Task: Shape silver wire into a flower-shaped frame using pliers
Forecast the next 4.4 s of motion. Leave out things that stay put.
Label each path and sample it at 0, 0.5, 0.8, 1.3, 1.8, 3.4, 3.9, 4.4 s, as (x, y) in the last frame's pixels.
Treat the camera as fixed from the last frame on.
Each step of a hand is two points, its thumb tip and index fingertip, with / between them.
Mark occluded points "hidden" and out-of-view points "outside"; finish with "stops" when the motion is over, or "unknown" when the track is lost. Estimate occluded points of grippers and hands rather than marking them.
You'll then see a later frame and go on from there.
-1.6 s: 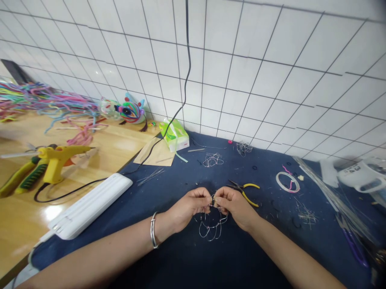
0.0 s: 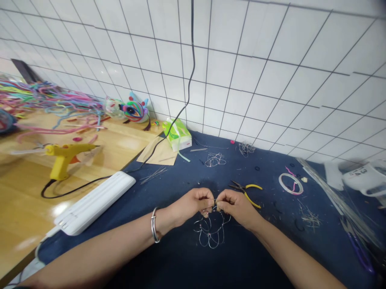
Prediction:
silver wire flower frame: (211, 226) (209, 211) (210, 201) (208, 202) (211, 199) (211, 197) (214, 199) (214, 200)
left hand: (216, 202)/(214, 206) (210, 189)/(208, 193) (205, 183)/(204, 187) (204, 184)/(204, 187) (204, 184)/(205, 186) (211, 197)/(208, 185) (215, 199)/(211, 187) (215, 200)/(211, 188)
right hand: (219, 204)/(219, 207) (225, 191)/(219, 194) (228, 189)/(222, 193) (221, 199)/(220, 194) (222, 198)/(223, 197) (318, 247)/(310, 238) unknown

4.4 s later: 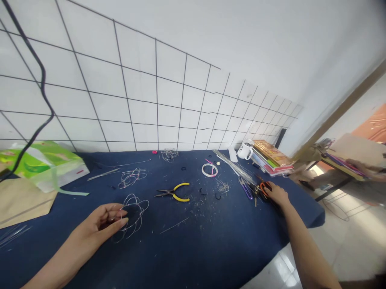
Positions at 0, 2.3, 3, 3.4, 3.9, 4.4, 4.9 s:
silver wire flower frame: (131, 217) (126, 211) (128, 212) (132, 214) (137, 221) (139, 234) (139, 228)
orange-handled scissors: (263, 189) hidden (229, 190) (182, 199) (99, 214) outside outside
left hand: (129, 216)/(124, 207) (120, 218)/(120, 205) (121, 217)/(121, 205) (124, 218)/(124, 205) (131, 230)/(134, 210) (128, 251)/(142, 222) (128, 252)/(141, 233)
right hand: (267, 188)/(268, 184) (220, 184)/(218, 182) (196, 189)/(195, 183) unknown

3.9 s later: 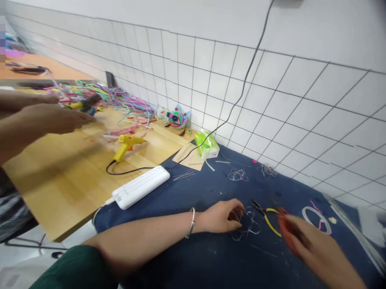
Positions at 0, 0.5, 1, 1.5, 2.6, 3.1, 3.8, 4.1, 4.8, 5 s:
silver wire flower frame: (246, 225) (247, 239) (247, 233) (246, 228) (238, 220) (242, 223) (243, 222) (242, 226) (244, 237) (244, 238)
orange-handled scissors: (229, 198) (188, 170) (160, 156) (188, 189) stops
left hand: (241, 228)/(245, 212) (237, 245)/(250, 229) (235, 246)/(246, 239) (241, 229)/(245, 213) (240, 208)/(239, 209) (240, 211)/(241, 213) (241, 212)/(239, 213) (240, 217)/(239, 218) (242, 221)/(242, 217) (242, 222)/(244, 219)

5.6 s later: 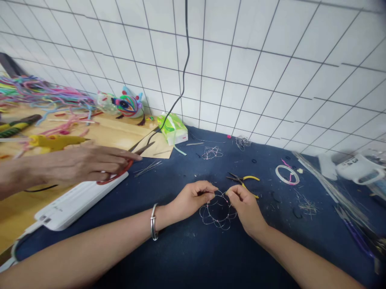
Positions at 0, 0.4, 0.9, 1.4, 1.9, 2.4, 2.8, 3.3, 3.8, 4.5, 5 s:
silver wire flower frame: (218, 210) (217, 208) (215, 208) (218, 206) (222, 207) (216, 209) (215, 210) (213, 202) (215, 200) (216, 201) (215, 198)
left hand: (214, 196)/(218, 193) (214, 195)/(217, 192) (215, 198)/(216, 191) (215, 197)/(218, 189) (215, 204)/(220, 196) (213, 194)/(214, 195) (214, 192)/(214, 193) (211, 185)/(209, 186) stops
right hand: (230, 192)/(229, 198) (229, 191)/(227, 196) (226, 194)/(223, 198) (228, 192)/(226, 196) (230, 188)/(228, 191) (226, 195)/(223, 191) (226, 198)/(223, 188) (227, 199)/(225, 188) (232, 190)/(228, 192) (234, 188)/(227, 189) (233, 190)/(228, 187)

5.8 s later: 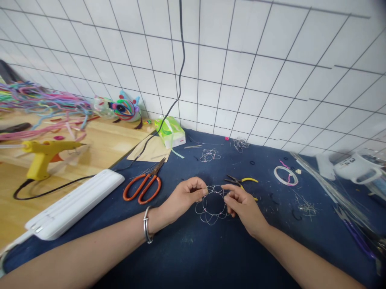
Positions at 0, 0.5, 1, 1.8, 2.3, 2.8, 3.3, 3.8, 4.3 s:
silver wire flower frame: (213, 205) (214, 205) (215, 204) (216, 199) (216, 198) (218, 190) stops
left hand: (208, 190)/(206, 193) (209, 192)/(208, 195) (209, 196)/(211, 196) (200, 202)/(213, 188) (205, 201)/(214, 190) (204, 186)/(207, 188) (206, 188)/(207, 190) (206, 188)/(207, 190) (204, 184)/(205, 185)
right hand: (227, 197)/(223, 188) (228, 195)/(223, 188) (231, 193)/(228, 184) (233, 193)/(231, 183) (232, 193)/(229, 185) (233, 192)/(232, 183) (231, 193)/(230, 185) stops

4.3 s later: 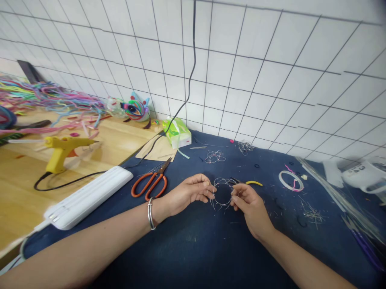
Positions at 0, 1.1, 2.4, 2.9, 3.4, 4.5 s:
silver wire flower frame: (223, 193) (221, 193) (220, 193) (218, 203) (219, 206) (218, 207)
left hand: (209, 184)/(210, 186) (209, 188)/(210, 191) (208, 189)/(209, 186) (209, 189)/(210, 188) (211, 191)/(211, 191) (209, 193)/(212, 189)
right hand: (235, 196)/(235, 188) (236, 196)/(234, 188) (235, 198)/(231, 189) (234, 198)/(231, 190) (236, 198)/(228, 192) (230, 209)/(225, 193)

